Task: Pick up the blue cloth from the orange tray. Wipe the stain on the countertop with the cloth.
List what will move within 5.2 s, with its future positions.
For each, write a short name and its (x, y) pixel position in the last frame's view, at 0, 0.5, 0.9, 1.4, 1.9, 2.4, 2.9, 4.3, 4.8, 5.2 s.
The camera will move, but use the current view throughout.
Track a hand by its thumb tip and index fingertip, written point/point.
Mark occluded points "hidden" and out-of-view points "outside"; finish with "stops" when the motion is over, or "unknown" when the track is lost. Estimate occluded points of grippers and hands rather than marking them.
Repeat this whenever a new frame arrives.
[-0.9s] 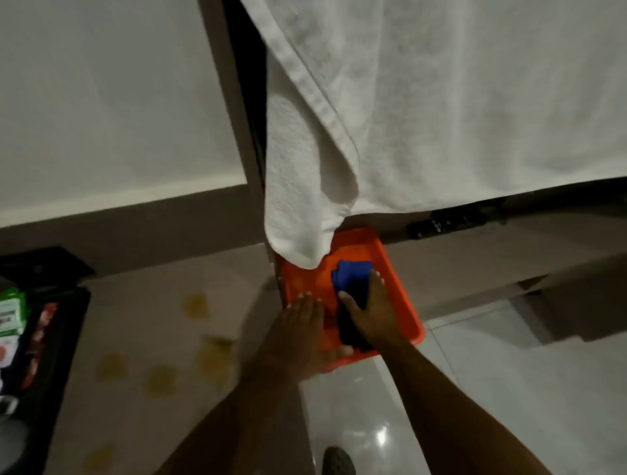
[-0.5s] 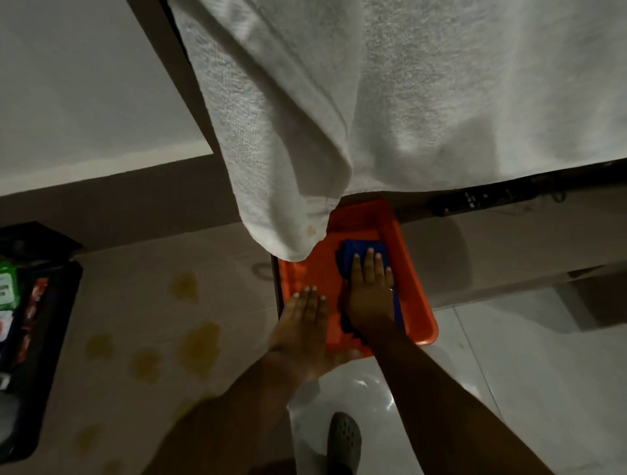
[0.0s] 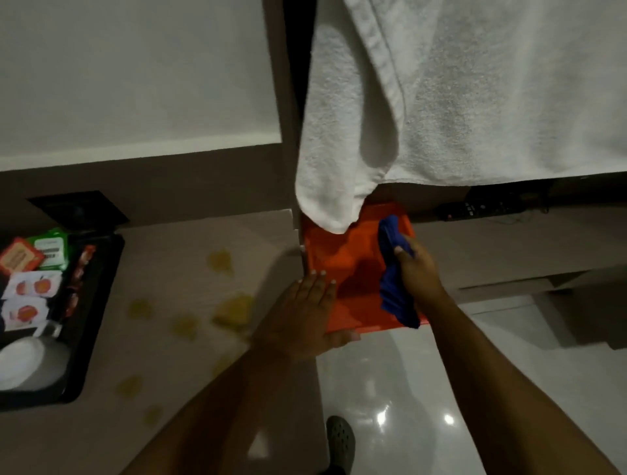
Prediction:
blue cloth: (396, 272) (283, 376) (253, 376) (217, 395) (186, 403) (166, 406) (147, 419) (136, 458) (162, 390) (253, 330)
left hand: (357, 334)/(333, 277) (168, 438)/(144, 394) (62, 461)/(44, 433) (32, 442)/outside (13, 449)/outside (9, 450)/outside (11, 449)/outside (11, 450)/outside (19, 447)/outside (29, 427)/outside
right hand: (397, 250)/(388, 240) (270, 366)/(284, 334) (229, 374)/(243, 338) (196, 399)/(211, 355) (170, 409)/(176, 367) (154, 415)/(153, 372) (139, 434)/(131, 391) outside/(124, 425) (137, 399)/(158, 357) (237, 335)/(255, 304)

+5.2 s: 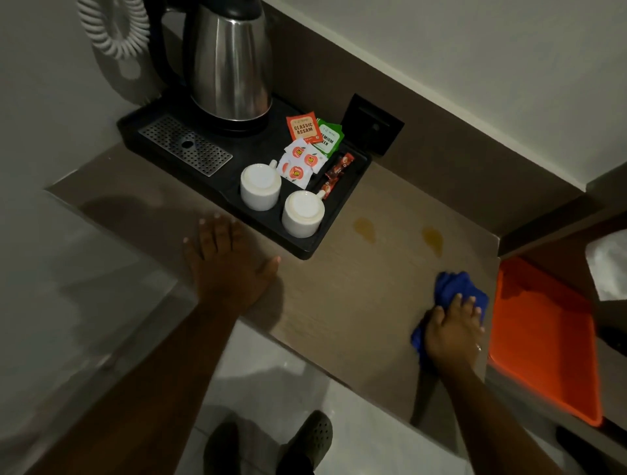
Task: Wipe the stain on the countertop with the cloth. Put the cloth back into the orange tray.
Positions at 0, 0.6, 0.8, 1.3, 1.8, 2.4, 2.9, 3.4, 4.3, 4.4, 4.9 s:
blue cloth: (451, 313) (457, 277) (410, 278) (407, 228) (469, 281) (377, 221) (455, 283) (417, 326) (513, 387) (552, 400) (612, 380)
left hand: (279, 258)/(232, 223) (276, 258)/(232, 226) (276, 257)/(231, 225) (276, 256)/(229, 224) (277, 255)/(229, 224) (276, 255)/(229, 224) (276, 259)/(229, 229) (276, 259)/(229, 227) (416, 348)/(397, 312) (456, 364)/(439, 325) (535, 389)/(502, 332)
right hand: (439, 308)/(461, 295) (445, 263)/(469, 259) (398, 275)/(409, 250) (396, 220)/(415, 211) (459, 278)/(474, 265) (368, 218)/(374, 198) (438, 274)/(466, 279) (404, 325)/(426, 304) (531, 387)/(524, 380) (571, 401)/(566, 395) outside/(620, 361)

